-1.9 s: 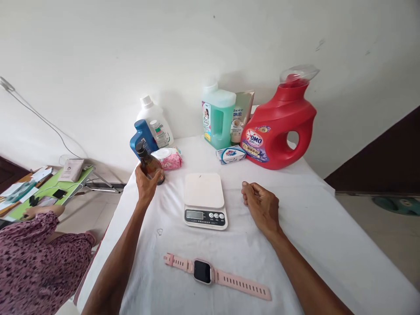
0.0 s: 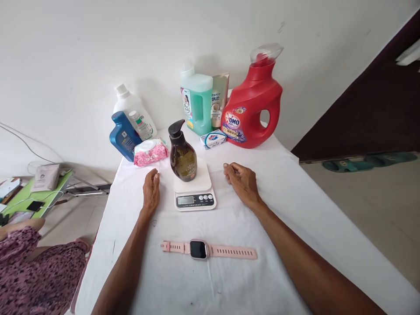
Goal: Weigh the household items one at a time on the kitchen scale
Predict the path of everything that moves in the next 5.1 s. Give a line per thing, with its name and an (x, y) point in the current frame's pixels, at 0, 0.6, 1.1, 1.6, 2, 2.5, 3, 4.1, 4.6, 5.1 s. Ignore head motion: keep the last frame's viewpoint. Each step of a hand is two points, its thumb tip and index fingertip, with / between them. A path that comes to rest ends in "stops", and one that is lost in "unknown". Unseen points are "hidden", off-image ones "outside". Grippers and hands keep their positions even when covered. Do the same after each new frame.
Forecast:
dark brown pump bottle: (183, 157) (183, 157) (183, 157) (182, 158) (177, 126) (179, 116) (178, 113) stops
pack of wet wipes: (150, 153) (150, 153) (150, 153) (150, 153) (150, 153) (150, 153) (150, 153) (155, 154) (151, 177) (147, 176)
left hand: (156, 174)/(157, 171) (160, 178)/(159, 173) (162, 179)/(159, 173) (193, 165)/(181, 153) (188, 129)/(177, 129) (185, 117)/(177, 115) (184, 118)/(175, 111) (163, 162)/(144, 147) (157, 185)/(136, 163) (155, 184)/(149, 163)
right hand: (224, 164)/(228, 177) (259, 167)/(263, 170) (229, 161)/(230, 171) (233, 158)/(232, 170) (234, 157)/(235, 170) (233, 156)/(238, 171) (231, 158)/(235, 172) (231, 159)/(232, 171) stops

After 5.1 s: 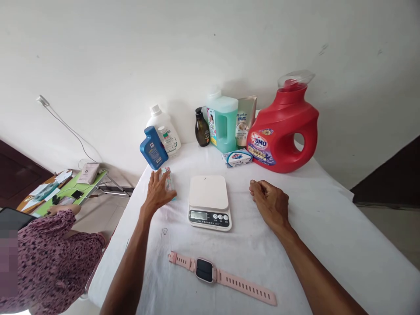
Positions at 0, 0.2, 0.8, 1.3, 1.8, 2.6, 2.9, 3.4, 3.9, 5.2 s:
pack of wet wipes: (165, 184) (164, 186) (164, 183) (208, 185) (206, 188) (206, 188) (206, 188) (206, 188) (211, 186) (207, 150)
left hand: (171, 192)/(168, 173) (167, 198)/(151, 175) (161, 189)/(155, 180) (203, 194)/(196, 170) (171, 180)/(174, 173) (170, 180)/(175, 183) (171, 180)/(176, 183) (171, 181)/(177, 184) (209, 207)/(197, 169) (211, 153)/(199, 144)
right hand: (251, 181)/(251, 193) (251, 182)/(251, 193) (252, 180)/(253, 192) (253, 179)/(254, 192) (252, 180)/(252, 193) (249, 182)/(249, 193) (249, 182)/(249, 193) (249, 182)/(249, 193) (251, 180)/(253, 194) (253, 179)/(260, 194)

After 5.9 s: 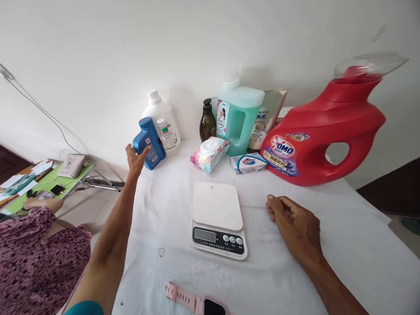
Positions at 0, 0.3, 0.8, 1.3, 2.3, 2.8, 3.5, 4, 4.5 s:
blue plastic bottle: (149, 144) (150, 143) (134, 183) (194, 175) (215, 176) (215, 176) (215, 176) (215, 175) (295, 158)
left hand: (150, 147)/(133, 144) (154, 153)/(147, 151) (140, 191)/(131, 185) (196, 197)/(186, 179) (156, 179)/(179, 181) (173, 186)/(178, 191) (170, 187)/(178, 187) (221, 180)/(201, 163) (309, 158)/(272, 147)
right hand: (268, 195)/(269, 210) (268, 195)/(269, 210) (269, 196)/(268, 210) (273, 195)/(270, 209) (271, 196)/(269, 210) (267, 197)/(267, 210) (269, 196)/(268, 209) (292, 193)/(284, 208) (380, 205)/(337, 201)

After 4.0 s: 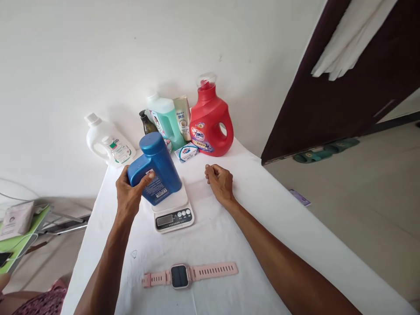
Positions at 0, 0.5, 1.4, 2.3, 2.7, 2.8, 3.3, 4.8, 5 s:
blue plastic bottle: (155, 171) (194, 143) (199, 145) stops
small clear bottle with white cap: (118, 151) (118, 151) (118, 151) (116, 176) (134, 184) (145, 179) (153, 175) (160, 174) (160, 174)
left hand: (154, 173)/(142, 166) (194, 141)/(181, 140) (127, 147)/(116, 148) (125, 174)/(114, 171) (146, 184)/(136, 179) (157, 184)/(146, 177) (168, 184)/(153, 168) (142, 190)/(143, 191) (141, 188)/(143, 191)
right hand: (207, 165)/(208, 177) (239, 156)/(230, 161) (224, 158)/(226, 161) (221, 157)/(225, 161) (224, 157)/(226, 161) (224, 157)/(226, 160) (223, 156)/(224, 160) (220, 157)/(216, 165) (220, 157)/(215, 165)

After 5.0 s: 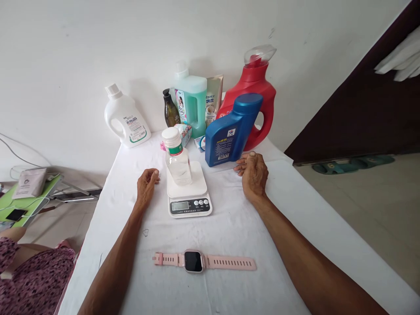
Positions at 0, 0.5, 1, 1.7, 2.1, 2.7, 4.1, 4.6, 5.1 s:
small clear bottle with white cap: (177, 158) (176, 157) (181, 129) (189, 136) (191, 134) (191, 134) hidden hidden hidden
large white detergent jug: (127, 117) (127, 117) (127, 117) (127, 117) (128, 117) (114, 137) (170, 141) stops
left hand: (157, 170)/(157, 173) (194, 164)/(180, 148) (202, 130)/(188, 130) (191, 131)/(177, 123) (117, 111)/(104, 116) (111, 133)/(109, 143) (161, 148)/(145, 167) (137, 155)/(148, 167) (155, 166)/(151, 177)
right hand: (254, 148)/(242, 157) (259, 148)/(243, 157) (263, 146)/(243, 156) (256, 148)/(241, 158) (250, 148)/(238, 160) (249, 146)/(238, 160) (255, 146)/(237, 160) (253, 147)/(237, 161) (250, 147)/(235, 162)

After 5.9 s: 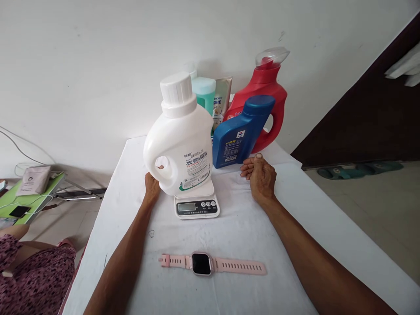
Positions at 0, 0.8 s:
left hand: (165, 168)/(161, 175) (140, 143)/(154, 149)
right hand: (260, 149)/(244, 164) (266, 143)/(249, 162)

